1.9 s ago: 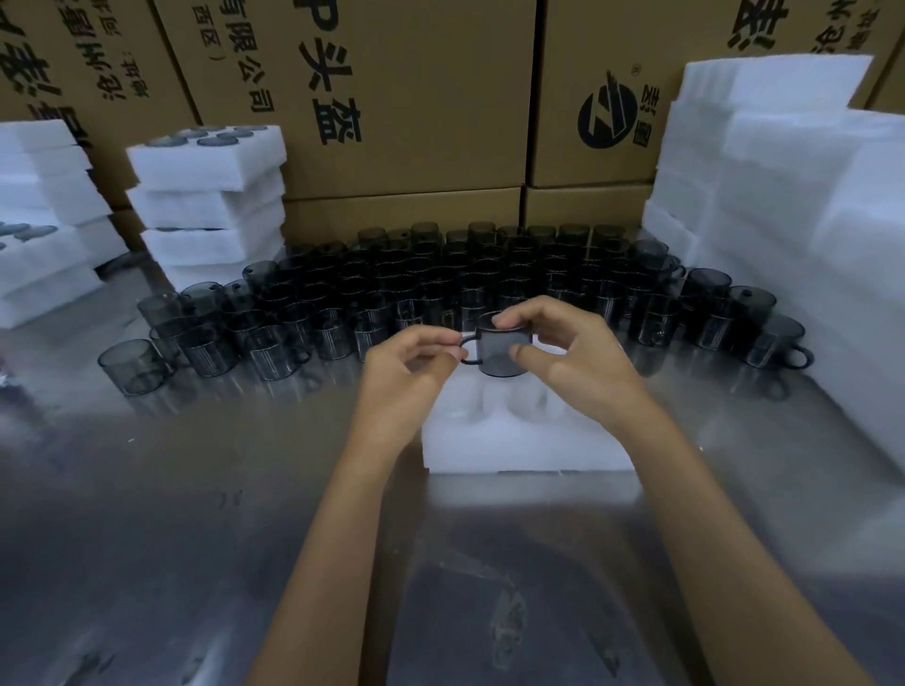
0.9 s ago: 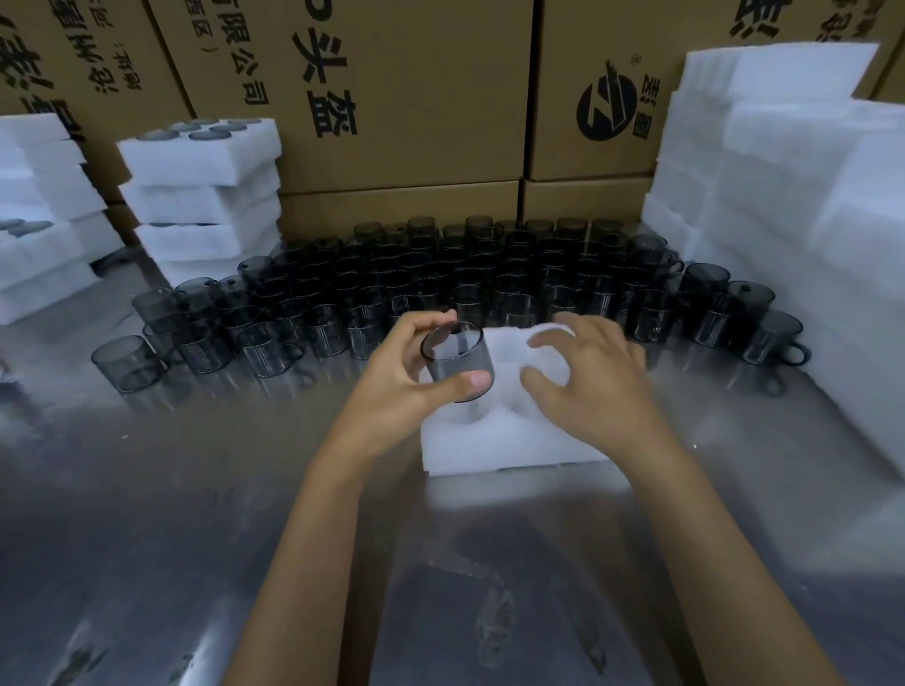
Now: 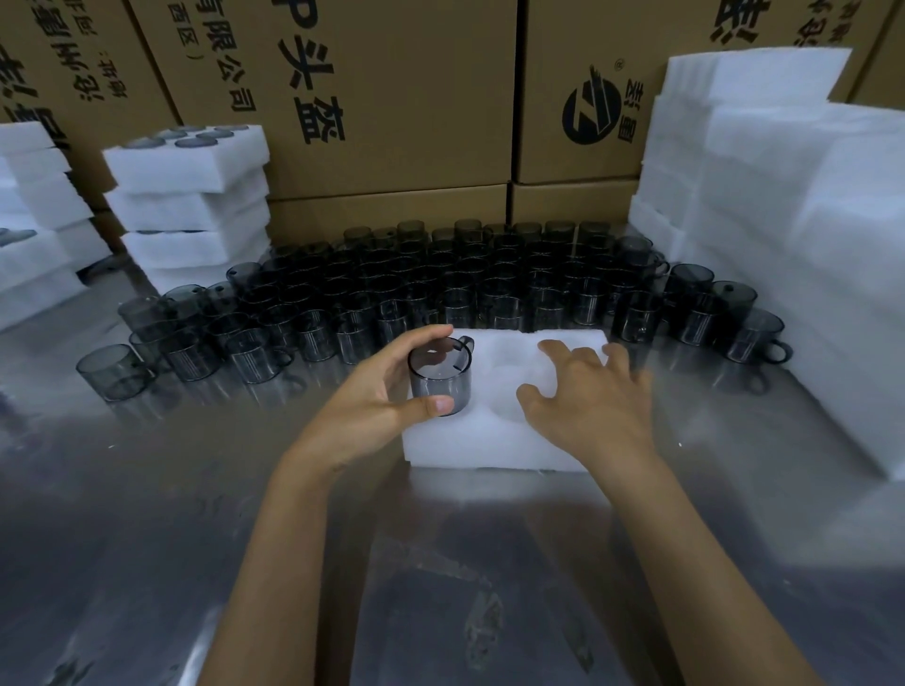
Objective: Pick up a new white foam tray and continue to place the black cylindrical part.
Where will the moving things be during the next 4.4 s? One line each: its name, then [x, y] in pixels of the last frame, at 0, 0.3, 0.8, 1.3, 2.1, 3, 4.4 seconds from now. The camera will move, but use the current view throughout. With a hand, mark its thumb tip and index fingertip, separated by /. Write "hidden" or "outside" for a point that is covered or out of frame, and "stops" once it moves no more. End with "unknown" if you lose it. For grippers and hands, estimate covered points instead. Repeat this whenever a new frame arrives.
smoky black glass mug: [440, 375] [442, 383] [441, 384] [439, 384] [448, 372] [438, 383] [450, 401]
left hand: [448, 408]/[449, 335] [447, 419]/[453, 349] [457, 419]/[452, 353] [443, 412]/[431, 352] [460, 393]/[465, 331] [512, 401]/[487, 336] [431, 364]/[435, 335]
right hand: [529, 378]/[547, 337] [528, 376]/[547, 337] [528, 376]/[547, 335] [526, 376]/[543, 336] [527, 375]/[545, 334] [524, 375]/[544, 335] [504, 311]/[508, 319]

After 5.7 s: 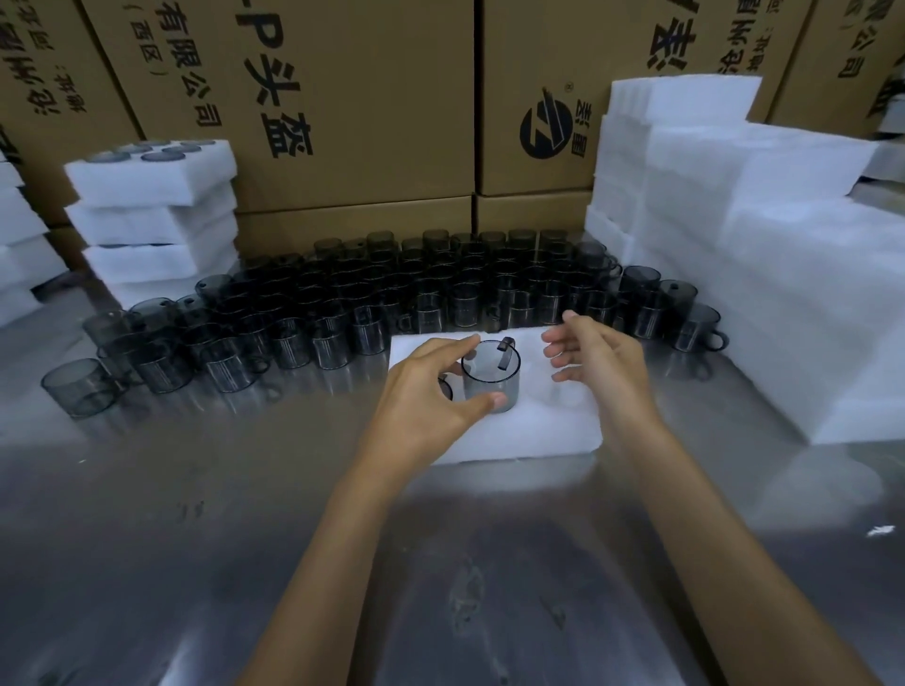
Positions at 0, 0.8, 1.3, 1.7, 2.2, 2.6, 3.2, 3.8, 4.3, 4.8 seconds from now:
smoky black glass mug: [601, 310] [601, 310] [601, 310] [601, 310] [610, 337] [556, 372] [561, 369] [562, 375] [560, 386] [558, 386]
left hand: [499, 396]/[477, 335] [516, 417]/[500, 346] [515, 415]/[497, 351] [455, 356]/[459, 334] [471, 366]/[482, 342] [576, 387]/[556, 323] [588, 384]/[555, 351] [579, 393]/[548, 349] [531, 391]/[533, 380] [536, 390]/[537, 375]
right hand: [566, 314]/[545, 340] [538, 386]/[501, 365] [556, 375]/[528, 342] [591, 332]/[620, 293] [639, 359]/[618, 327] [578, 371]/[549, 355] [569, 333]/[558, 328] [564, 341]/[560, 343] [566, 387]/[557, 334] [564, 375]/[563, 340]

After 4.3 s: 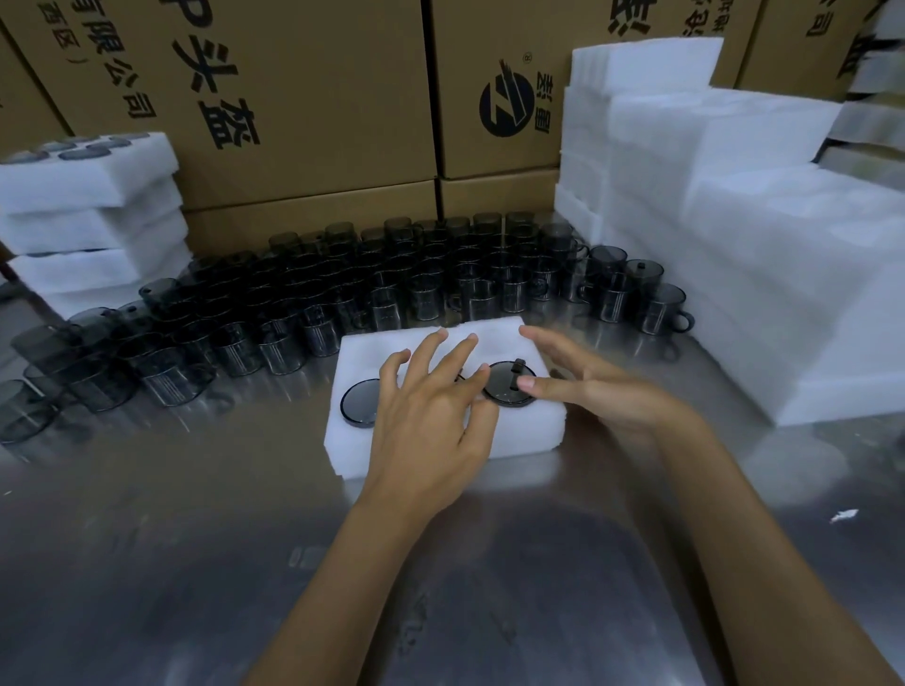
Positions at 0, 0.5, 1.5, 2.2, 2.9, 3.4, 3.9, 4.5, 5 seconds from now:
smoky black glass mug: [479, 298] [479, 298] [492, 277] [486, 320] [486, 330] [476, 333] [470, 349] stops
smoky black glass mug: [18, 410] [18, 410] [18, 410] [18, 410] [18, 410] [18, 410] [18, 410] [14, 407] [190, 334]
left hand: [478, 393]/[487, 377] [484, 391]/[490, 372] [392, 359]/[410, 333] [480, 312]/[465, 294] [485, 329]/[481, 302] [480, 341]/[477, 318] [213, 342]/[199, 294] [60, 414]/[24, 410] [214, 322]/[197, 315]
right hand: [516, 384]/[512, 326] [517, 371]/[518, 332] [515, 298]/[505, 294] [512, 333]/[495, 311] [519, 350]/[493, 326] [506, 353]/[489, 357] [352, 352]/[361, 326] [358, 345]/[358, 333] [390, 346]/[385, 331]

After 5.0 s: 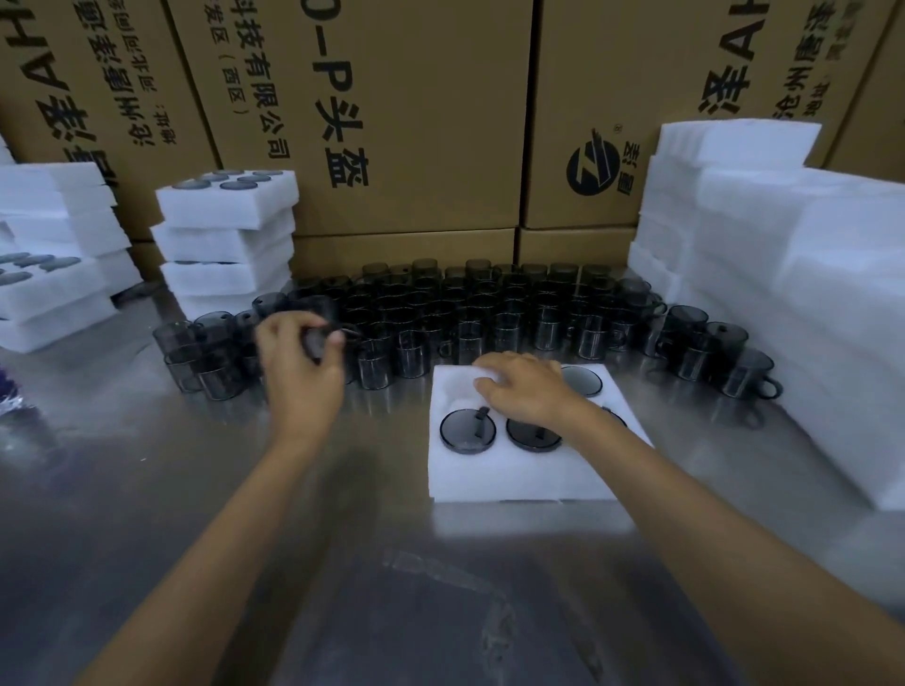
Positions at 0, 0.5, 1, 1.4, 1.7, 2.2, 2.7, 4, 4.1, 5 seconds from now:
white foam tray: [537, 431] [540, 452] stops
smoky black glass mug: [320, 342] [534, 373] [538, 379] [541, 389] [541, 396] [513, 397] stops
smoky black glass mug: [221, 373] [221, 373] [221, 373] [221, 373] [221, 373] [215, 361] [207, 366] [491, 385] [480, 373] [461, 389]
left hand: [340, 334]/[328, 327] [504, 388]/[508, 373] [489, 378]/[507, 342] [483, 389]/[504, 367] [477, 386]/[506, 370] [233, 378]/[228, 344] [213, 368]/[215, 363] [484, 377]/[471, 353] [471, 368]/[461, 345] [449, 382]/[452, 360]
right hand: [480, 375]/[473, 361] [524, 369]/[518, 340] [533, 378]/[522, 346] [545, 412]/[521, 379] [520, 420]/[516, 385] [496, 363]/[500, 361] [492, 365]/[497, 383] [505, 401]/[501, 360] [493, 391]/[493, 353] [473, 407]/[485, 359]

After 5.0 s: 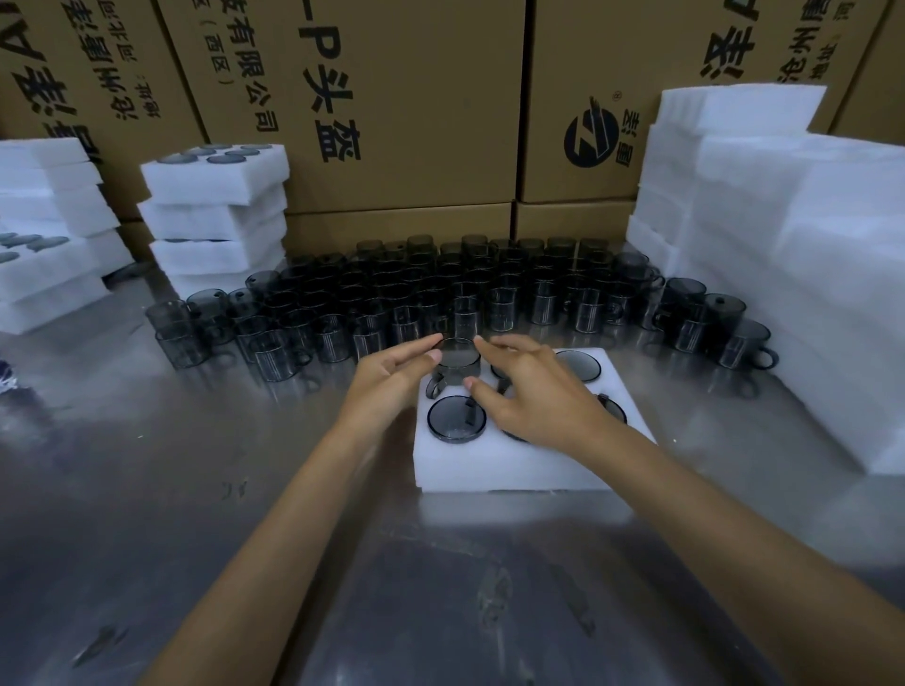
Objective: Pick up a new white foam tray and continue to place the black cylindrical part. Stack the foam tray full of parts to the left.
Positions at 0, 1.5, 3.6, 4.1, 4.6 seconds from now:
white foam tray: [526, 424] [528, 391] hidden hidden [421, 231]
smoky black glass mug: [455, 362] [462, 329] hidden hidden hidden
right hand: [468, 379]/[479, 333] [585, 355]/[585, 354] unknown

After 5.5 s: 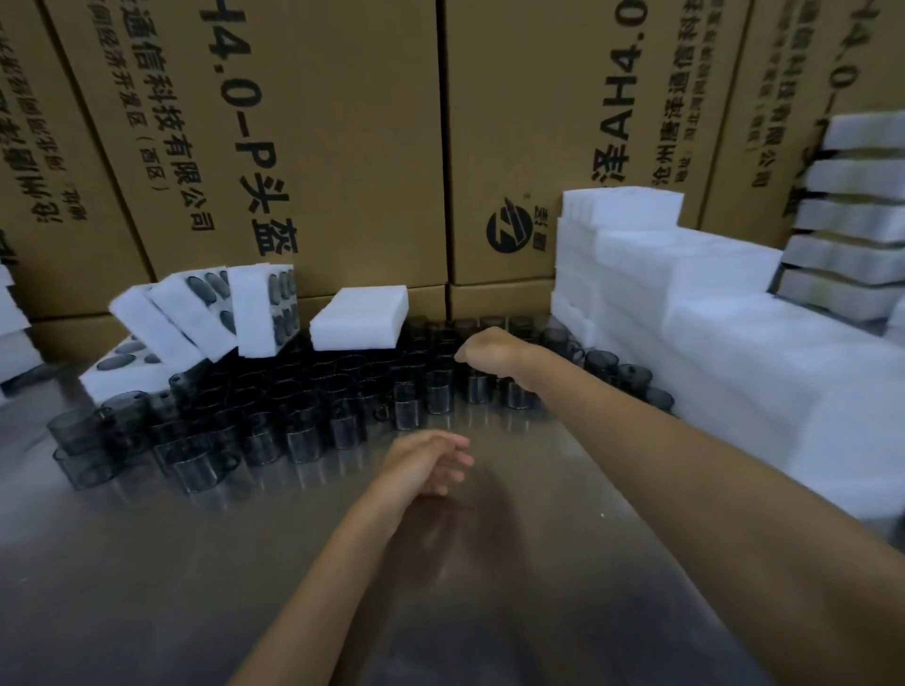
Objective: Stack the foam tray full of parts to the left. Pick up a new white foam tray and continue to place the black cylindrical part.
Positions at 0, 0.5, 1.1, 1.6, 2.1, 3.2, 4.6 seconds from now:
white foam tray: [742, 325] [823, 345] [666, 342] [474, 490] [457, 484] [462, 481] [464, 493]
smoky black glass mug: [407, 406] [407, 406] [407, 406] [407, 406] [407, 406] [401, 368] [400, 476]
left hand: [449, 443]/[469, 447] [717, 372]/[715, 369] [592, 331]/[622, 342] [385, 433]/[400, 443] [379, 461]/[369, 439] [380, 447]/[378, 419] [370, 447]/[385, 431]
right hand: [460, 355]/[464, 356] [686, 319]/[702, 318] [599, 329]/[601, 292] [417, 488]/[393, 436] [455, 482]/[425, 486] [430, 364]/[415, 374] [370, 492]/[393, 452]

